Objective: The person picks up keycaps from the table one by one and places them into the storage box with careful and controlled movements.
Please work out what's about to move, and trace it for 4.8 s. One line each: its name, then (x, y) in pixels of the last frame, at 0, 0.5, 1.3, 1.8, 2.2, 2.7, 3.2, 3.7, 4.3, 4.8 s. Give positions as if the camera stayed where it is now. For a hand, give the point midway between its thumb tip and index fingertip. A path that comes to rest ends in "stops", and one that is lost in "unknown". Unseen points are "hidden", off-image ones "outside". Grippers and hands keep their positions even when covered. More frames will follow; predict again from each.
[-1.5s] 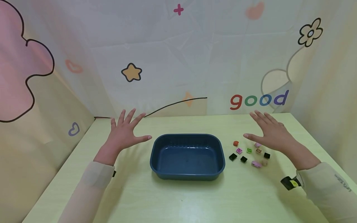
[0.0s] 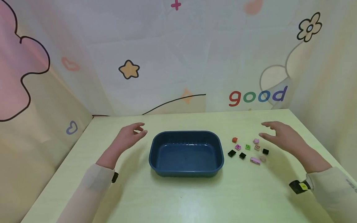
black keycap: (266, 151) (266, 151) (266, 151) (265, 151) (265, 151) (265, 151) (265, 148) (265, 143) (255, 132) (243, 127)
left hand: (149, 127) (155, 134) (157, 143) stops
right hand: (257, 129) (258, 132) (262, 144) (264, 148) (264, 149) (263, 148) (263, 146) (263, 142) (252, 132) (241, 127)

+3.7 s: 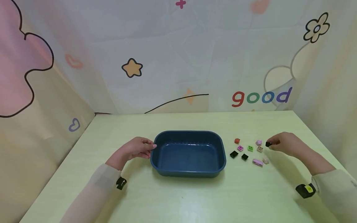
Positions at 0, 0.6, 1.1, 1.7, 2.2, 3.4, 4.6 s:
black keycap: (268, 144) (258, 133) (246, 128) (232, 121) (215, 118) (181, 134) (170, 149)
right hand: (266, 143) (255, 134) (244, 128) (230, 122) (215, 119) (182, 133) (171, 147)

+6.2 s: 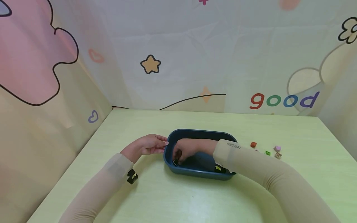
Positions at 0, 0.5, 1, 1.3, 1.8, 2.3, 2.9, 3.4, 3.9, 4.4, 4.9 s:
right hand: (178, 158) (181, 153) (192, 139) (202, 136) (225, 135) (244, 136) (269, 143) (280, 159) (281, 165) stops

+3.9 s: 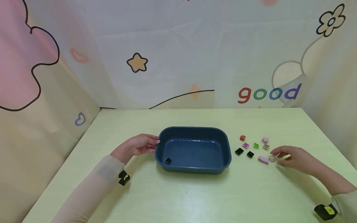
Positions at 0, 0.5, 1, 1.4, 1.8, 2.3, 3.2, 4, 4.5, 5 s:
pale cream keycap: (272, 159) (272, 159) (272, 158) (272, 158) (271, 158) (275, 156) (270, 137) (242, 123) (222, 116) (203, 119)
right hand: (269, 156) (268, 156) (267, 156) (267, 156) (267, 155) (271, 153) (267, 136) (239, 123) (221, 116) (203, 119)

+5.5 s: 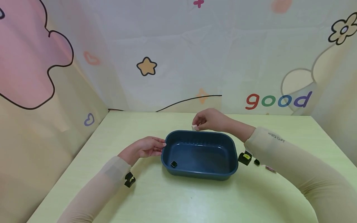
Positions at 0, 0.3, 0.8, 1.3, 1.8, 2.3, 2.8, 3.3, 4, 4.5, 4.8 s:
pale cream keycap: (195, 128) (187, 133) (182, 139) (179, 145) (178, 149) stops
right hand: (195, 127) (189, 132) (183, 138) (180, 143) (179, 147) (178, 149) (178, 148) (179, 148) (184, 140) (198, 131) (209, 131)

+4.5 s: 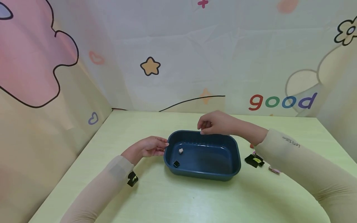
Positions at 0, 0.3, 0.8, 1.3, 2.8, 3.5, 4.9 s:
tan patterned keycap: (277, 156) (277, 156) (277, 156) (277, 156) (277, 156) (277, 156) (285, 145)
right hand: (201, 131) (212, 131) (237, 133) (261, 138) (275, 152) (274, 152) (281, 143)

